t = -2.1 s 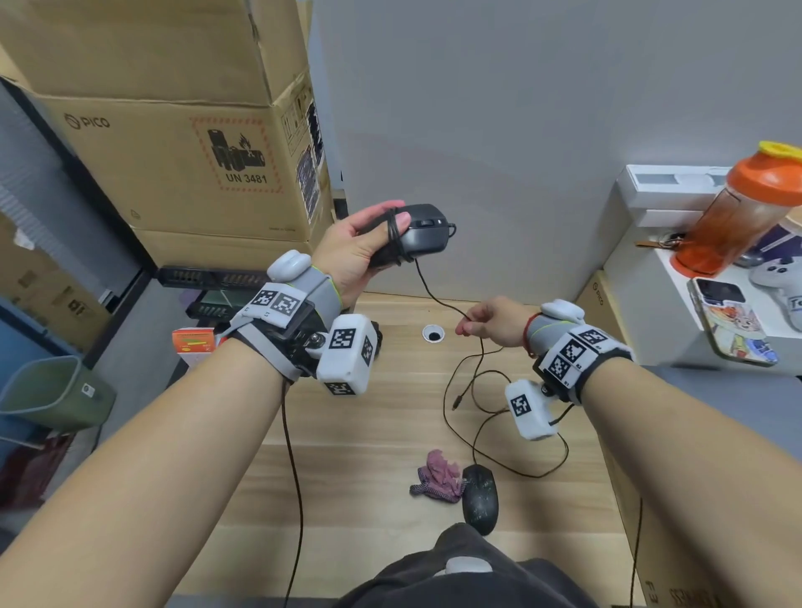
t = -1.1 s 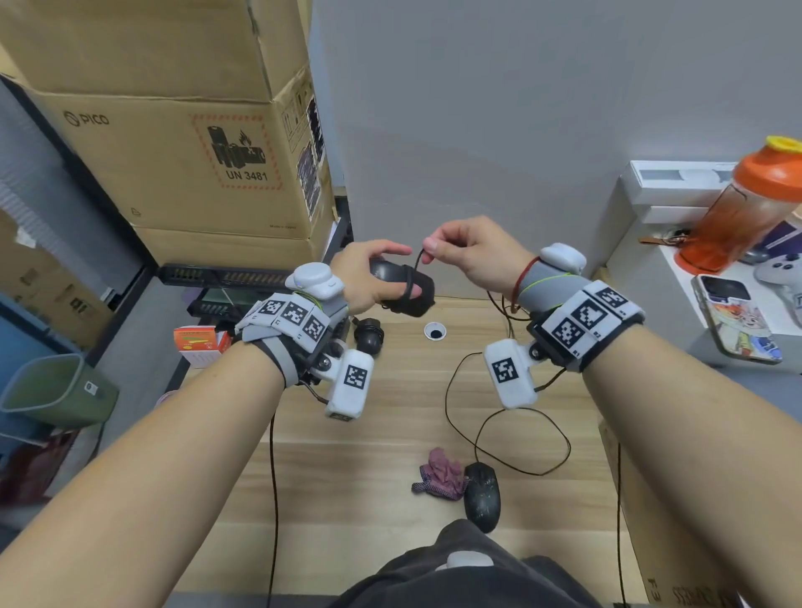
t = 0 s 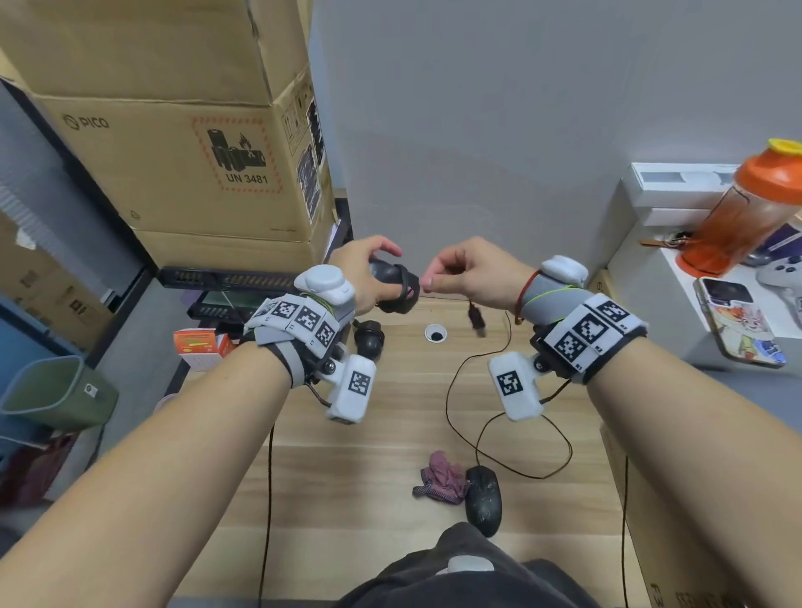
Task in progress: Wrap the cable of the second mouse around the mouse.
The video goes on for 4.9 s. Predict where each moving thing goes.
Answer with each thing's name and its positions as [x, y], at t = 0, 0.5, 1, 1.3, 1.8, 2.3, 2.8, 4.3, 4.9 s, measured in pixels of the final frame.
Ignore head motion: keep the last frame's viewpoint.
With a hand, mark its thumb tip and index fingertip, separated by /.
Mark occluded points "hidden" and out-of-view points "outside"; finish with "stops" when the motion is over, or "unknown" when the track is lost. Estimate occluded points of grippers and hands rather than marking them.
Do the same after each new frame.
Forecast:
black wired mouse: [396, 286] [427, 298] [431, 260] [420, 252] [425, 256] [395, 261] [415, 311] [416, 297] [401, 279]
left hand: [412, 291]/[403, 256] [439, 307]/[427, 275] [431, 248]/[433, 234] [419, 235]/[418, 225] [425, 238]/[425, 226] [397, 250]/[396, 236] [421, 291]/[415, 286] [410, 283]/[430, 282] [397, 270]/[406, 251]
right hand: [420, 281]/[427, 289] [439, 268]/[450, 265] [455, 273]/[455, 280] [447, 314]/[439, 319] [429, 274]/[424, 264] [402, 290]/[409, 316] [418, 264]/[419, 261] [438, 223]/[430, 244] [411, 273]/[425, 268]

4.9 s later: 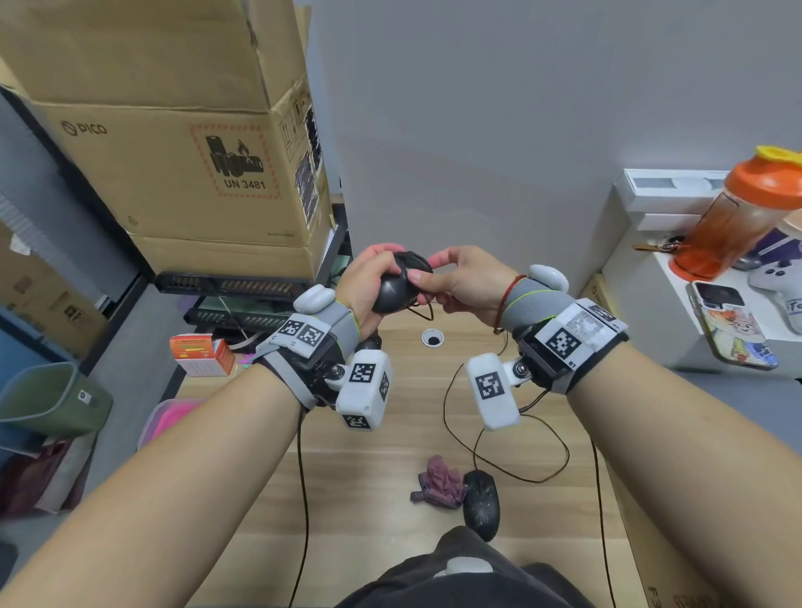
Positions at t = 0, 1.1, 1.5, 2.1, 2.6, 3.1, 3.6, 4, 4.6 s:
black wired mouse: [399, 283] [408, 284] [418, 299] [424, 325] [412, 347] [393, 402] [395, 391] [393, 352] [385, 285]
small purple cloth: [440, 484] [440, 484] [440, 484] [440, 484] [440, 484] [440, 484] [430, 460] [411, 343] [392, 295]
left hand: [394, 275]/[404, 256] [438, 302]/[415, 263] [434, 306]/[424, 279] [430, 314]/[429, 292] [410, 321]/[434, 333] [385, 378]/[403, 384] [379, 372]/[404, 380] [384, 332]/[416, 335] [384, 274]/[417, 283]
right hand: [408, 277]/[422, 273] [421, 272]/[427, 266] [439, 264]/[440, 273] [436, 255]/[433, 280] [423, 315]/[423, 320] [427, 446]/[435, 459] [432, 472]/[441, 470] [408, 352]/[417, 338] [386, 314]/[397, 309]

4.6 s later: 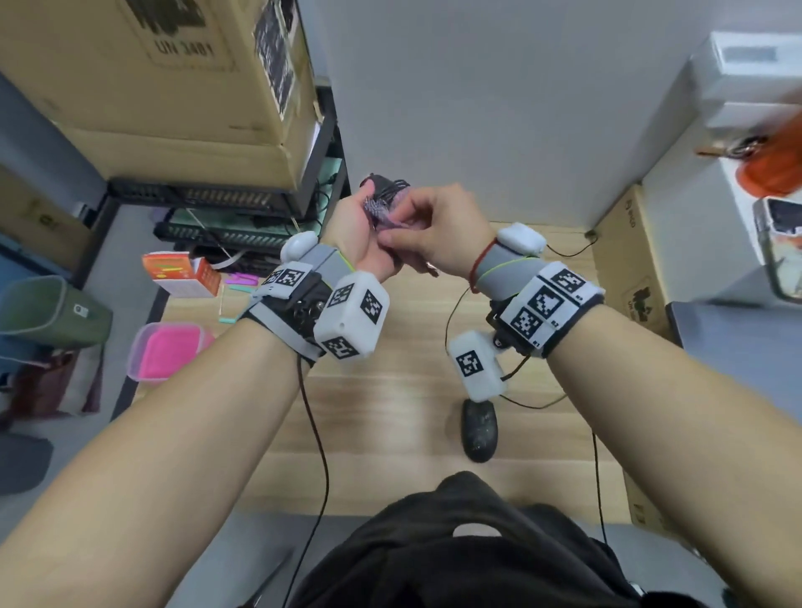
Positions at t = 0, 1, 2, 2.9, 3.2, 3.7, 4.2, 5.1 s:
black wired mouse: [381, 198] [401, 183] [416, 210] [408, 204] [398, 203] [386, 230] [389, 266] [400, 261]
small purple cloth: [388, 213] [447, 196] [447, 174] [433, 172] [449, 182] [438, 337] [427, 408] [427, 408]
left hand: [379, 184]/[421, 197] [379, 153]/[416, 163] [413, 184]/[430, 188] [395, 178]/[431, 187] [384, 181]/[419, 187] [376, 212]/[402, 218] [379, 247]/[401, 253] [394, 269]/[389, 257]
right hand: [381, 237]/[396, 231] [447, 183]/[457, 181] [430, 162]/[441, 162] [432, 152]/[423, 143] [447, 166]/[437, 165] [441, 325]/[438, 326] [418, 247]/[412, 268] [399, 260]/[403, 259]

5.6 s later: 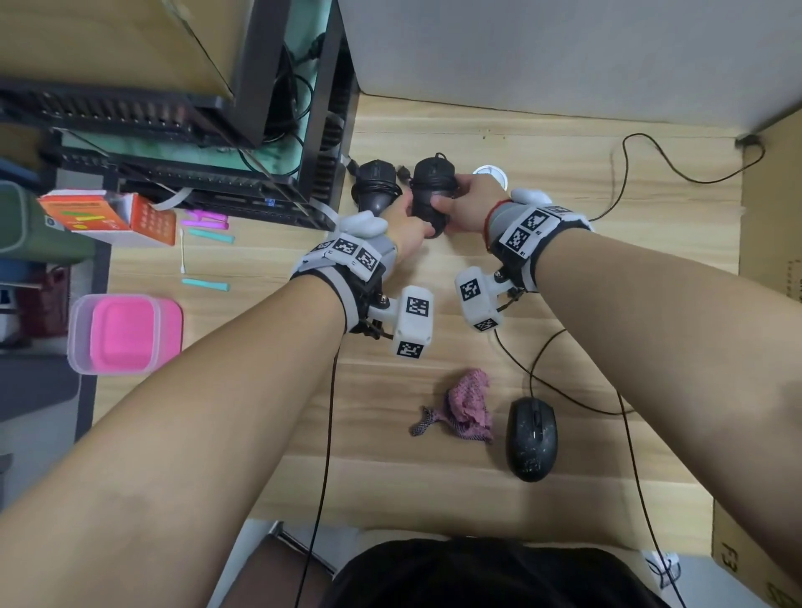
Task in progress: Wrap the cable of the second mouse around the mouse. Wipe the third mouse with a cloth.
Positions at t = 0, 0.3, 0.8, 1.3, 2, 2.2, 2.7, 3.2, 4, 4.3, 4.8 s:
black wired mouse: [531, 439] [531, 439] [531, 439] [531, 439] [531, 439] [536, 441] [573, 355] outside outside outside hidden
small purple cloth: [464, 406] [464, 406] [464, 406] [469, 413] [578, 428] [562, 425] [615, 347] outside hidden hidden hidden
left hand: [428, 232]/[426, 202] [422, 233]/[408, 198] [433, 287]/[432, 278] [441, 395]/[445, 411] [516, 411]/[522, 433] [526, 417]/[532, 436] [563, 326]/[570, 347] unknown
right hand: [431, 199]/[435, 187] [431, 193]/[444, 178] [447, 270]/[458, 279] [468, 418]/[470, 419] [592, 425]/[586, 430] [570, 440]/[561, 437] [631, 337]/[645, 351] unknown

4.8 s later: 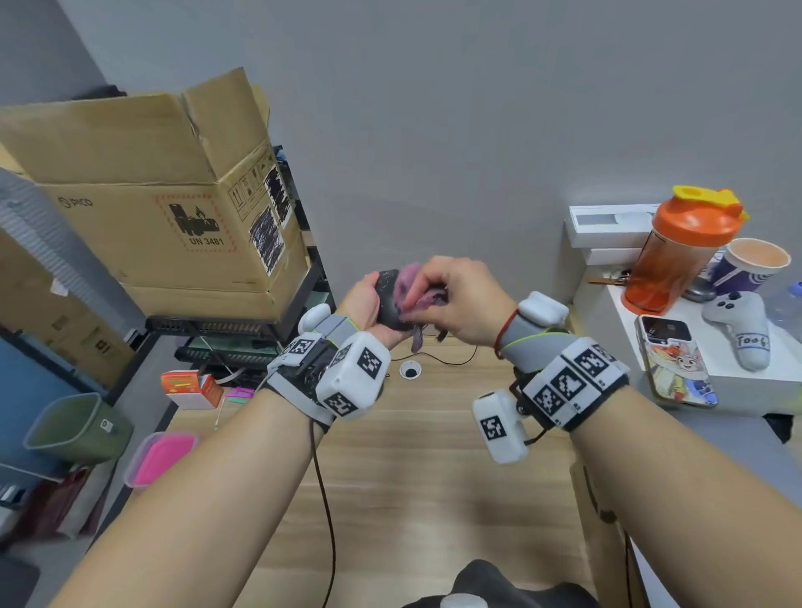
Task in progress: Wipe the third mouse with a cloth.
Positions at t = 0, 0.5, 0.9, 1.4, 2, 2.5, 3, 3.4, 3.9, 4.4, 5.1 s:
black wired mouse: [390, 300] [392, 303] [396, 305] [393, 301] [398, 307] [388, 282] [387, 280] [387, 276] [406, 296] [422, 294] [412, 324]
small purple cloth: [416, 292] [417, 289] [424, 285] [420, 286] [399, 264] [402, 294] [401, 294] [403, 298] [422, 261] [444, 253] [421, 266]
left hand: [386, 275]/[425, 283] [388, 270]/[429, 282] [397, 269]/[431, 282] [395, 264]/[430, 277] [403, 268]/[422, 280] [391, 261]/[421, 277] [379, 265]/[420, 283] [378, 257]/[405, 269] [385, 265]/[415, 271] [413, 259]/[431, 275] [440, 328]/[434, 297]
right hand: [404, 320]/[408, 305] [402, 311]/[411, 297] [409, 304]/[419, 293] [403, 304]/[414, 291] [396, 286]/[386, 269] [394, 318]/[393, 300] [397, 320]/[399, 305] [403, 321]/[402, 314] [406, 274]/[411, 262] [430, 262]/[429, 252] [411, 291]/[412, 277]

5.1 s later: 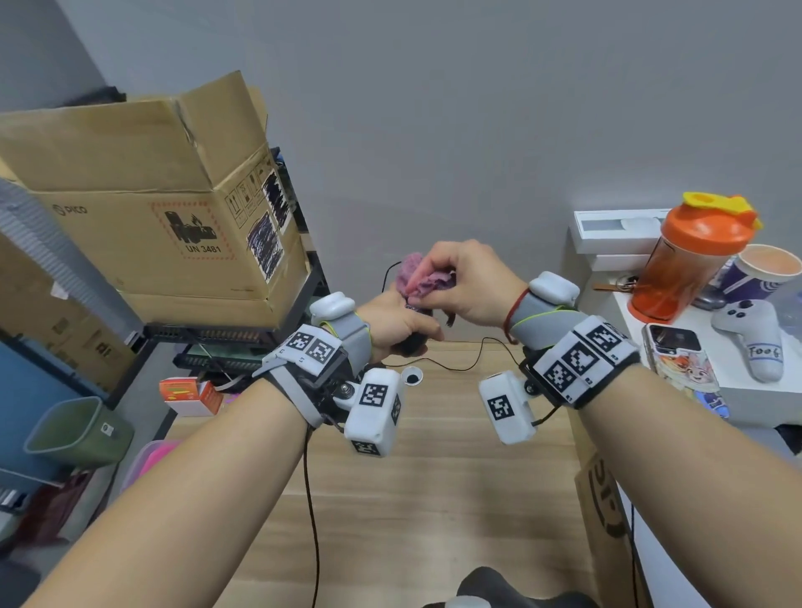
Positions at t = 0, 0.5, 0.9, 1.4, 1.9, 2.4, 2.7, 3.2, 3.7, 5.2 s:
black wired mouse: [412, 336] [407, 313] [425, 323] [432, 320] [425, 310] [428, 310] [440, 318] [429, 317] [401, 293] [415, 304]
small purple cloth: [422, 277] [431, 281] [424, 283] [435, 266] [461, 271] [452, 272] [453, 260] [458, 272] [437, 299] [444, 293]
left hand: [441, 340]/[435, 308] [430, 328]/[440, 302] [437, 321]/[442, 295] [447, 328]/[450, 301] [441, 321]/[444, 290] [443, 317]/[443, 284] [455, 332]/[457, 300] [441, 331]/[446, 294] [409, 273]/[427, 276] [433, 270]/[448, 281]
right hand: [412, 303]/[413, 289] [424, 292]/[424, 286] [414, 300]/[411, 285] [424, 279]/[423, 269] [442, 274]/[442, 271] [437, 286]/[440, 282] [437, 269]/[436, 265] [446, 273]/[439, 269] [428, 301]/[422, 290] [441, 287]/[441, 273]

